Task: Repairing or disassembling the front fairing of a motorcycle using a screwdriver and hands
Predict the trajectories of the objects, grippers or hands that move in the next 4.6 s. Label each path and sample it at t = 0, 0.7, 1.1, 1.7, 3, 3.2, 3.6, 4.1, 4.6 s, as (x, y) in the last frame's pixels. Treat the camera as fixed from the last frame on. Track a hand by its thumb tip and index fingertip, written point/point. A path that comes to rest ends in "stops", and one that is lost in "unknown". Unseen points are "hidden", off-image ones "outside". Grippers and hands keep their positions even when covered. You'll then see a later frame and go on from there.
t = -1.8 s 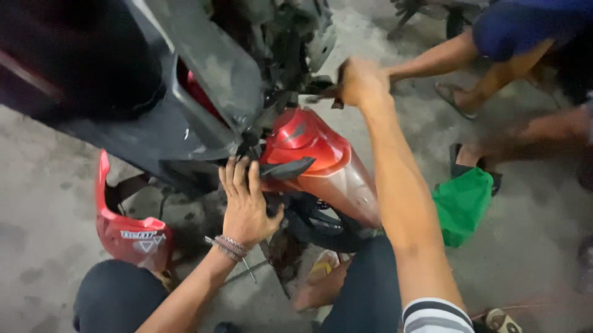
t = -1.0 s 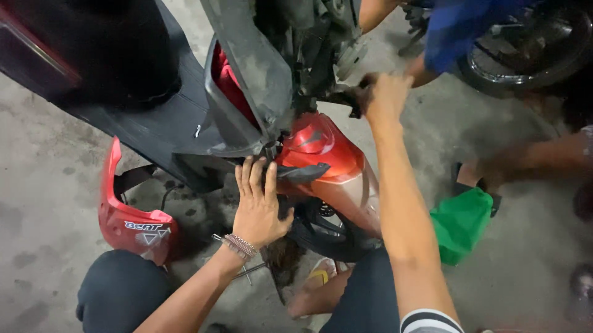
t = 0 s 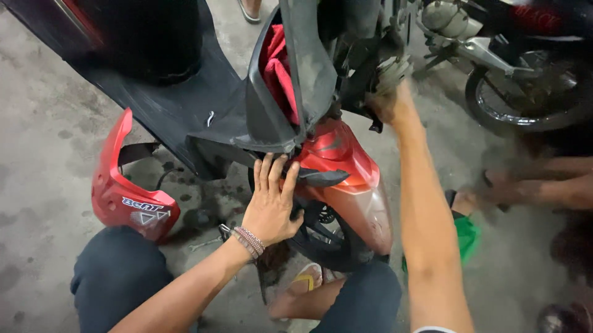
short metal tool: hidden hidden hidden (369, 97) hidden hidden hidden hidden (344, 131)
right hand: (378, 95)/(385, 89) (387, 88)/(391, 84) (399, 98)/(408, 87) (380, 100)/(386, 95) (374, 84)/(374, 72) (379, 87)/(380, 82) (373, 95)/(372, 92) (394, 113)/(388, 113) (358, 147)/(358, 142)

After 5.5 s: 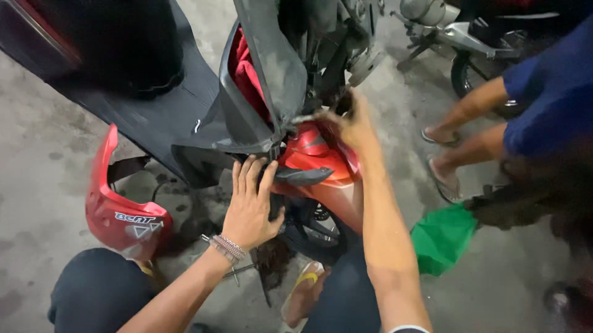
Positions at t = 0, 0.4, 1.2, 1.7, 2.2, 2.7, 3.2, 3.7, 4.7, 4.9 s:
short metal tool: (307, 118) (309, 121) (296, 132) (304, 121) (315, 122) hidden hidden hidden (269, 214) (261, 204)
left hand: (281, 209)/(275, 158) (282, 210)/(276, 160) (283, 212)/(275, 161) (283, 213)/(276, 161) (283, 210)/(275, 159) (285, 209)/(275, 160) (285, 208)/(274, 159) (287, 210)/(274, 162) (294, 212)/(302, 200) (282, 203)/(286, 197)
right hand: (319, 112)/(335, 100) (315, 112)/(325, 91) (323, 118)/(329, 95) (305, 121)/(315, 107) (324, 116)/(336, 93) (331, 110)/(340, 95) (318, 110)/(336, 101) (324, 114)/(341, 111) (278, 243)/(278, 231) (275, 264)/(274, 255)

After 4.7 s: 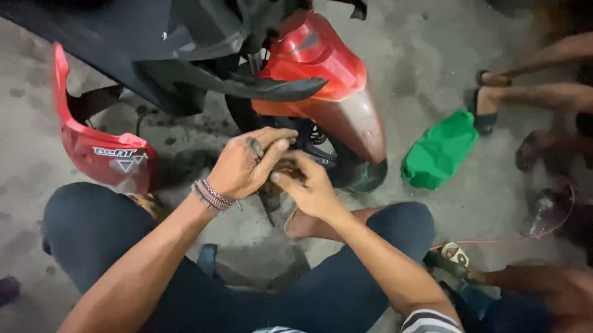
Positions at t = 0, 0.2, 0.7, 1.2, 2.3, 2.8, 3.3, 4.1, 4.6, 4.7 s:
short metal tool: (256, 148) (247, 138) (266, 149) hidden (256, 162) (265, 165) (273, 168) (275, 169) (277, 176) (276, 175)
dirty brown rag: (271, 192) (271, 192) (290, 195) (440, 198) (310, 186) (318, 192) (276, 222) (247, 215) (241, 229) (238, 228)
red-handled screwdriver: hidden hidden hidden hidden hidden hidden hidden (409, 170) (357, 117) (365, 118)
left hand: (283, 143)/(294, 131) (271, 135)/(277, 129) (274, 151)/(275, 149) (256, 163)/(265, 157) (253, 175)/(244, 172) (263, 175)/(258, 173) (273, 176)/(255, 178) (261, 177)/(254, 176) (267, 182)/(257, 180) (264, 181)/(256, 180)
right hand: (274, 181)/(273, 169) (279, 202)/(278, 195) (279, 198)/(282, 191) (316, 181)/(309, 162) (287, 224)/(293, 213) unknown

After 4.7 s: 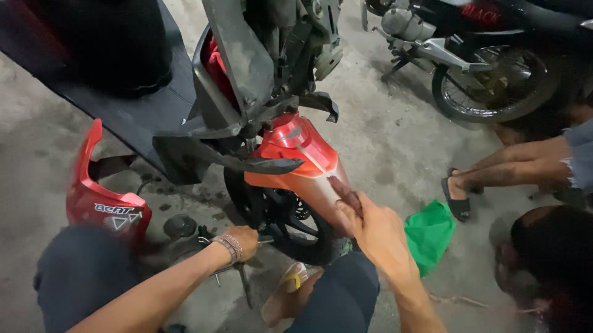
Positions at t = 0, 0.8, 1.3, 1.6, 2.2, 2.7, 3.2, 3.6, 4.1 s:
short metal tool: (264, 240) (264, 244) (264, 242) (265, 243) (262, 236) (267, 235) (267, 234) (267, 233) (262, 215)
dirty brown rag: (232, 265) (231, 269) (233, 267) (235, 268) (236, 258) (248, 256) (247, 263) (240, 264) (248, 256)
red-handled screwdriver: (338, 188) (342, 160) (307, 173) (339, 159) (395, 262) hidden hidden hidden hidden
left hand: (252, 246)/(245, 245) (253, 246)/(245, 250) (254, 246)/(246, 250) (254, 247)/(246, 248) (255, 243)/(247, 235) (255, 241)/(248, 242) (265, 242)/(248, 244) (266, 239)/(247, 244) (268, 227)/(251, 245)
right hand: (342, 210)/(352, 210) (344, 182)/(354, 186) (321, 197)/(331, 195) (338, 173)/(349, 179) (379, 277)/(383, 277) (338, 319)/(347, 309) (373, 188)/(366, 181) (342, 137)/(339, 129) (356, 150)/(359, 154)

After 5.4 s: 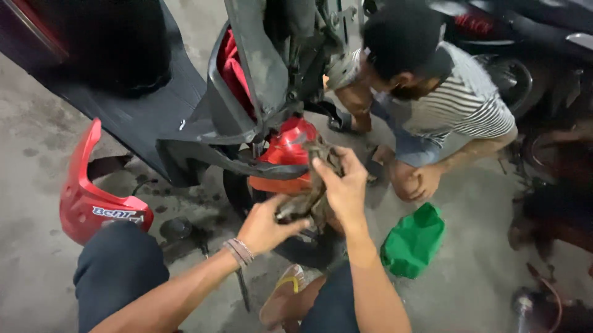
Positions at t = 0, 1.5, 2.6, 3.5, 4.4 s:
short metal tool: (285, 212) (276, 230) (270, 232) (275, 245) (278, 245)
dirty brown rag: (315, 190) (294, 175) (294, 170) (295, 164) (296, 164)
left hand: (309, 226)/(294, 205) (279, 236)/(274, 230) (271, 238)/(268, 229) (276, 252)/(267, 241) (276, 252)/(273, 240)
right hand: (313, 160)/(323, 152) (320, 116)/(327, 97) (320, 126)/(317, 122) (315, 119)/(324, 105) (317, 113)/(327, 107)

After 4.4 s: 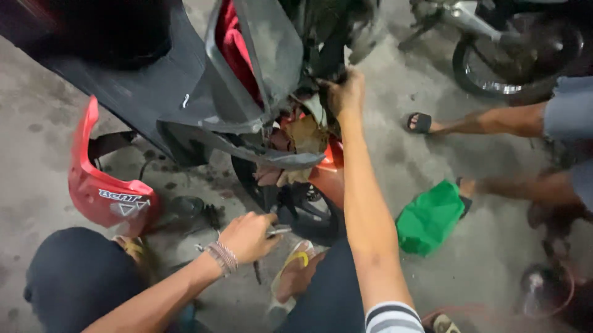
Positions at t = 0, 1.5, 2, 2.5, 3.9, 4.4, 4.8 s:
short metal tool: (278, 230) (269, 222) (278, 230) (264, 218) (248, 214) (250, 204) (256, 223)
dirty brown rag: (296, 143) (290, 143) (293, 139) (295, 151) (251, 276) stops
small round black container: (188, 208) (188, 208) (188, 208) (188, 208) (188, 208) (188, 208) (199, 199)
left hand: (276, 238)/(274, 225) (264, 230)/(261, 219) (272, 236)/(270, 223) (261, 226)/(253, 217) (238, 178)/(232, 168) (211, 224)/(195, 222) (195, 208)/(176, 199)
right hand: (320, 84)/(331, 76) (309, 90)/(315, 78) (309, 72)/(316, 43) (318, 113)/(317, 105) (240, 230)/(241, 214) (265, 212)/(265, 215) (265, 225)/(266, 224)

